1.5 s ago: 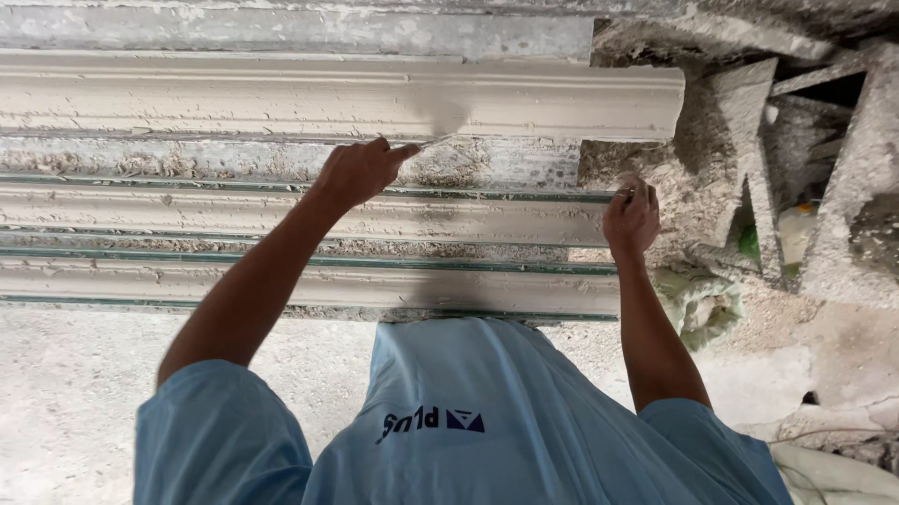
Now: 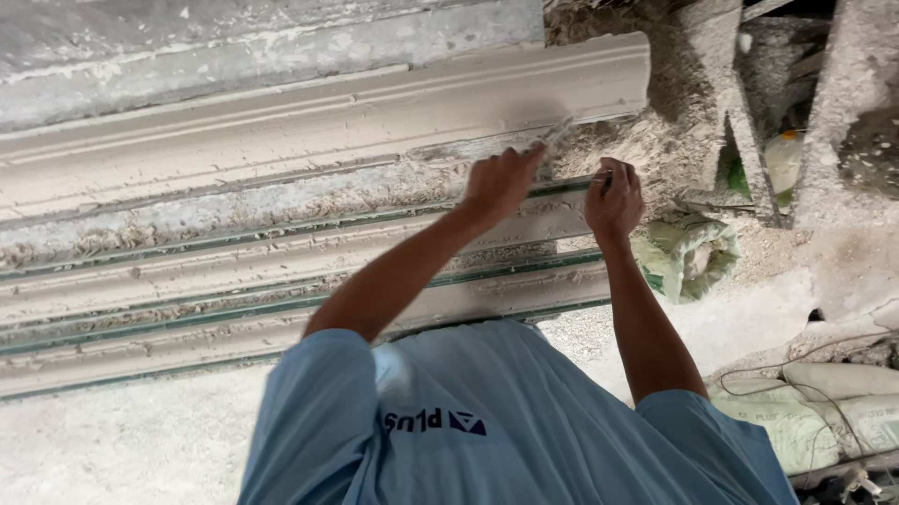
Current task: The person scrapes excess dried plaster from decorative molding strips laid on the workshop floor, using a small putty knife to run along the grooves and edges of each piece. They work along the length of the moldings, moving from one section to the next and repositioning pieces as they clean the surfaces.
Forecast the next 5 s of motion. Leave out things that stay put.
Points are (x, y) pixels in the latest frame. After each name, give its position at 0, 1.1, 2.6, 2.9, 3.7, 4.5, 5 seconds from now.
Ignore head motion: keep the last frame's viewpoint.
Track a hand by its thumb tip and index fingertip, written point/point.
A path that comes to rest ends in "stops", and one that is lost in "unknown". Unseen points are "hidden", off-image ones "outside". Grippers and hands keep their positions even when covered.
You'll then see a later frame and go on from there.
small plaster-crusted putty knife: (548, 140) (483, 139) (480, 167) (385, 159) (444, 145) (600, 124) (453, 172)
left hand: (531, 161)/(540, 136) (473, 163)/(485, 149) (464, 191)/(459, 159) (366, 185)/(368, 162) (419, 169)/(431, 160) (593, 150)/(605, 141) (441, 202)/(432, 167)

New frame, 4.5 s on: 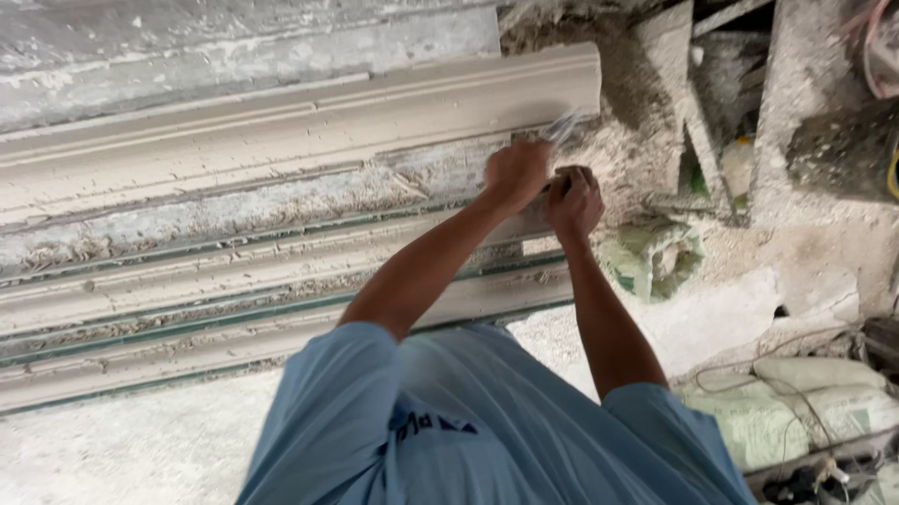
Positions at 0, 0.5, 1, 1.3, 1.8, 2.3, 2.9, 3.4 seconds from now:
small plaster-crusted putty knife: (556, 132) (416, 179) (243, 310) (147, 396) (29, 501) outside outside outside
left hand: (551, 157)/(562, 148) (406, 209)/(396, 175) (271, 337)/(242, 328) (178, 410)/(150, 408) (59, 504)/(46, 504) outside outside outside
right hand: (564, 168)/(561, 164) (560, 164)/(554, 158) (426, 160)/(422, 153) (211, 276)/(218, 270) outside/(5, 423) outside outside outside

